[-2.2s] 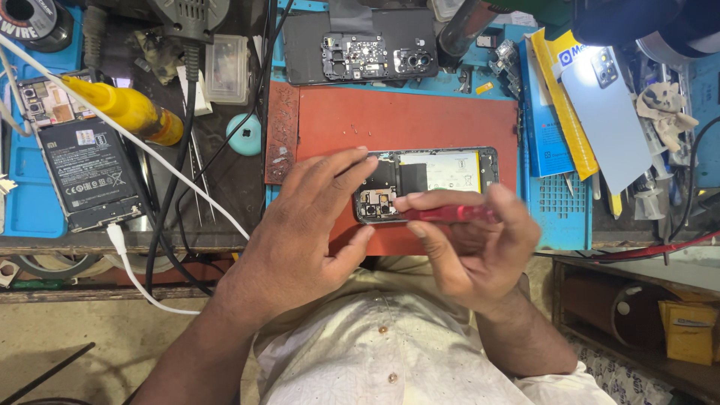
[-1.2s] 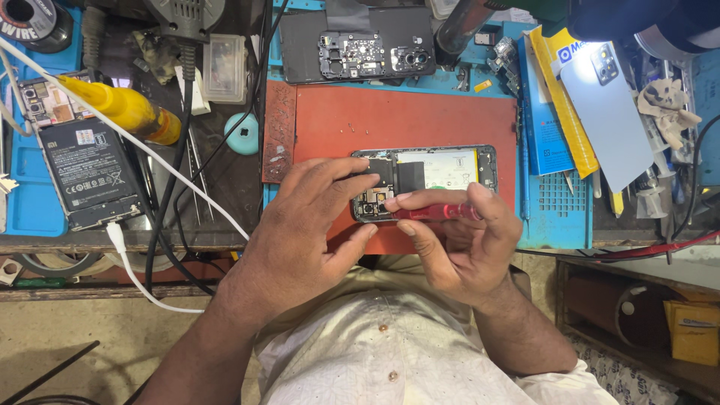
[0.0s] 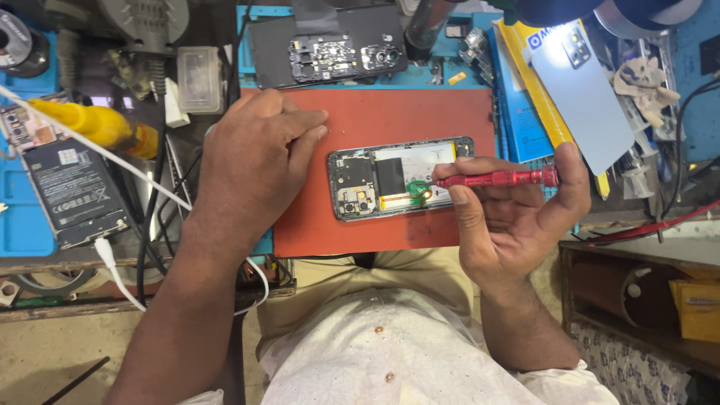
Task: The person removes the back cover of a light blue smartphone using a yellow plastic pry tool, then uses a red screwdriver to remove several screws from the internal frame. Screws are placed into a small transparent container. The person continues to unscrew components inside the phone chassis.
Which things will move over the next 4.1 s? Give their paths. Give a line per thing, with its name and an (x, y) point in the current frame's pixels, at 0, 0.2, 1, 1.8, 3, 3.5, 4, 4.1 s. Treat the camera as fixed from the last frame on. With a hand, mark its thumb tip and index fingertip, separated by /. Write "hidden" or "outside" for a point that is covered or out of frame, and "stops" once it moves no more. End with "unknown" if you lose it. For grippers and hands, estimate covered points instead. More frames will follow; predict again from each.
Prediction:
red precision screwdriver: (491, 180) (482, 179) (457, 175) (457, 194) (493, 147) stops
thin flat metal prying tool: hidden hidden hidden hidden (631, 185) (628, 229) (625, 286) (586, 296)
left hand: (321, 128)/(320, 120) (320, 128)/(322, 114) (351, 236)/(319, 131) (342, 219)/(285, 108) (324, 223)/(287, 137) (360, 223)/(310, 120) (352, 229)/(304, 118) (351, 229)/(303, 117)
right hand: (459, 186)/(557, 153) (450, 187)/(538, 149) (431, 188)/(504, 142) (435, 200)/(460, 170) (615, 175)/(625, 169) unknown

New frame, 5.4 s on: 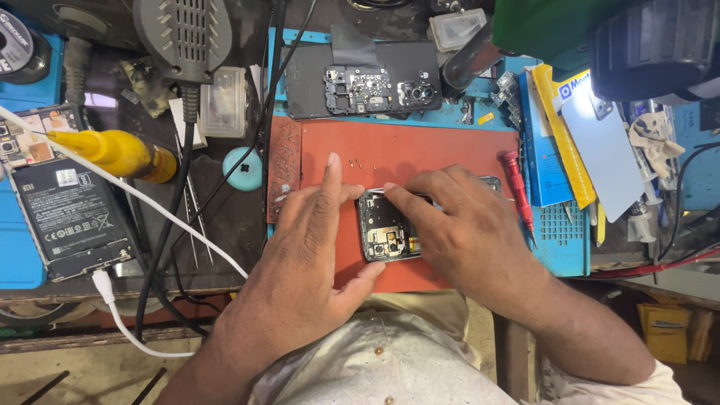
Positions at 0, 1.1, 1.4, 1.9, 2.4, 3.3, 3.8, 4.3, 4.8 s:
opened smartphone with exposed battery: (409, 223) (407, 223) (407, 225) (422, 223) (435, 222) (425, 228) stops
thin flat metal prying tool: (433, 196) (425, 194) (437, 185) hidden hidden (413, 192) (393, 197) (386, 195) (380, 192)
right hand: (421, 223)/(394, 190) (420, 221)/(389, 186) (421, 229)/(384, 187) (418, 201)/(387, 187) (406, 187)/(380, 185) (408, 205)/(389, 193) (409, 202)/(393, 192) (426, 200)/(381, 188) (411, 199)/(388, 185)

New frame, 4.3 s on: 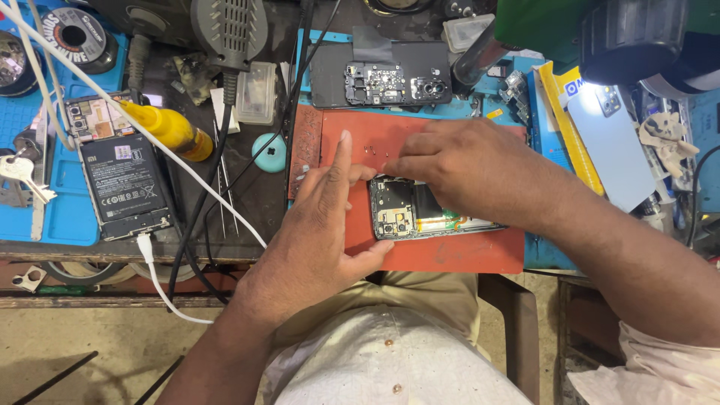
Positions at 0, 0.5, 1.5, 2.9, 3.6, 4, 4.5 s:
opened smartphone with exposed battery: (434, 208) (434, 209) (434, 209) (431, 206) (430, 252) (383, 312) (387, 230)
thin flat metal prying tool: (393, 175) (387, 173) (401, 199) hidden hidden (582, 337) hidden
left hand: (386, 249)/(340, 132) (387, 249)/(340, 133) (387, 247)/(343, 129) (388, 354)/(385, 355) (385, 299)/(441, 320) (372, 305)/(440, 270) (396, 326)/(403, 267)
right hand: (428, 180)/(388, 167) (416, 180)/(395, 167) (431, 193)/(408, 194) (488, 357)/(501, 320) (470, 299)/(458, 191) (498, 339)/(501, 272) (473, 226)/(472, 195)

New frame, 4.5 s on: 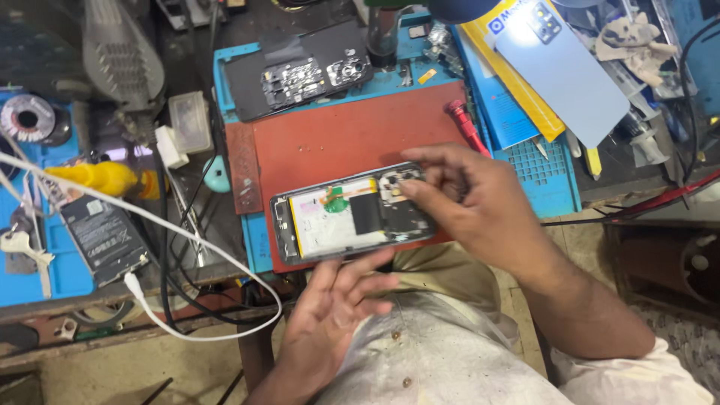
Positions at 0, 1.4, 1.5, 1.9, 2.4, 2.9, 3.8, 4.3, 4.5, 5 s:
opened smartphone with exposed battery: (353, 214) (359, 206) (359, 207) (359, 205) (354, 201) (357, 195) (354, 205) (347, 201) (347, 202) (354, 207)
thin flat metal prying tool: hidden (464, 255) (462, 256) (451, 247) (441, 226) (441, 203) (409, 175) (393, 162) (437, 159) outside
left hand: (350, 305)/(362, 246) (389, 231)/(351, 130) (387, 231)/(350, 132) (387, 231)/(349, 137) (383, 226)/(345, 131) (381, 224)/(343, 130) (383, 232)/(340, 137) (388, 233)/(322, 124) (387, 232)/(320, 123) (384, 243)/(338, 129)
right hand: (412, 190)/(409, 158) (432, 225)/(445, 229) (430, 224)/(442, 227) (419, 212)/(428, 213) (407, 189)/(418, 186) (406, 170)/(416, 170) (437, 139)/(432, 125) (407, 157)/(407, 147) (438, 150)/(441, 143) (717, 145)/outside

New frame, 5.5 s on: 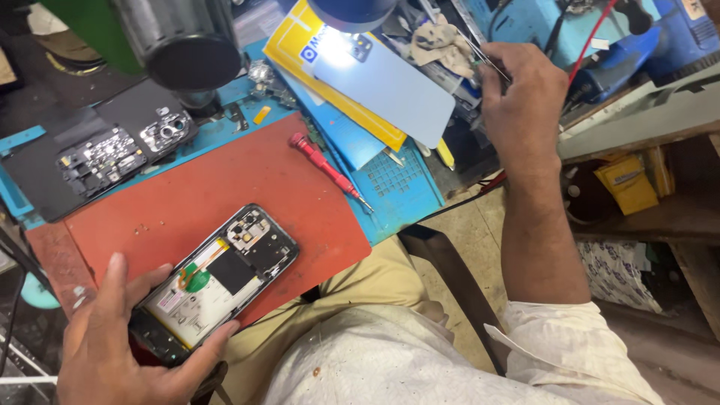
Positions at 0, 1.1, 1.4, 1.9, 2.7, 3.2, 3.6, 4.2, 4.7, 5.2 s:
opened smartphone with exposed battery: (214, 285) (215, 269) (215, 269) (208, 281) (209, 270) (190, 283) (184, 286) (194, 276) (182, 290) (184, 288)
red precision screwdriver: (331, 171) (339, 345) (325, 253) (154, 283) (113, 291) (97, 271) (112, 268) (115, 282) (151, 255) (181, 222)
left hand: (222, 329)/(107, 259) (279, 385)/(258, 368) (248, 375)/(216, 381) (191, 351)/(24, 283) (197, 349)/(31, 278) (196, 350)/(29, 280) (194, 353)/(31, 281) (197, 353)/(46, 277) (152, 316)/(99, 277) (110, 261)/(103, 255)
right hand: (484, 66)/(487, 51) (328, 365)/(325, 340) (310, 272)/(321, 203) (167, 287)/(94, 265) (125, 297)/(53, 287) (117, 286)/(19, 244) (135, 285)/(40, 252) (134, 285)/(52, 253) (160, 274)/(109, 214) (177, 244)/(166, 176)

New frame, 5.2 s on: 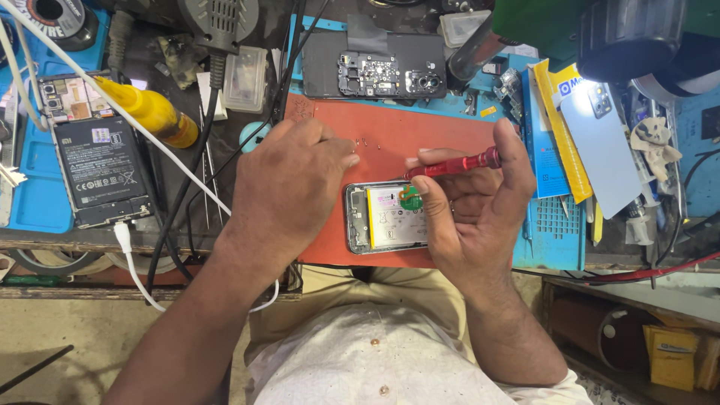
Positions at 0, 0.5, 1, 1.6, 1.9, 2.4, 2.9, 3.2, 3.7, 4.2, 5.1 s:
opened smartphone with exposed battery: (412, 216) (412, 216) (408, 218) (405, 225) (402, 222) (406, 219) (408, 217) (392, 224) (395, 225) (415, 217) (415, 217)
red precision screwdriver: (448, 168) (404, 202) (399, 206) (354, 207) (366, 202) (373, 211) (378, 203) (412, 200) (418, 207) (452, 215) (456, 214)
left hand: (354, 162)/(348, 154) (355, 262)/(332, 159) (357, 265)/(320, 153) (355, 264)/(320, 152) (355, 265)/(306, 146) (352, 265)/(311, 147) (354, 267)/(329, 158) (364, 263)/(341, 176) (353, 227)/(349, 202) (352, 224)/(333, 222) (339, 195)/(336, 156)
right hand: (419, 181)/(498, 132) (387, 215)/(442, 162) (383, 219)/(434, 174) (343, 217)/(355, 180) (355, 217)/(357, 169) (364, 217)/(380, 172) (367, 219)/(396, 174) (392, 214)/(444, 165) (396, 218)/(461, 171) (425, 223)/(500, 187) (429, 224)/(501, 182)

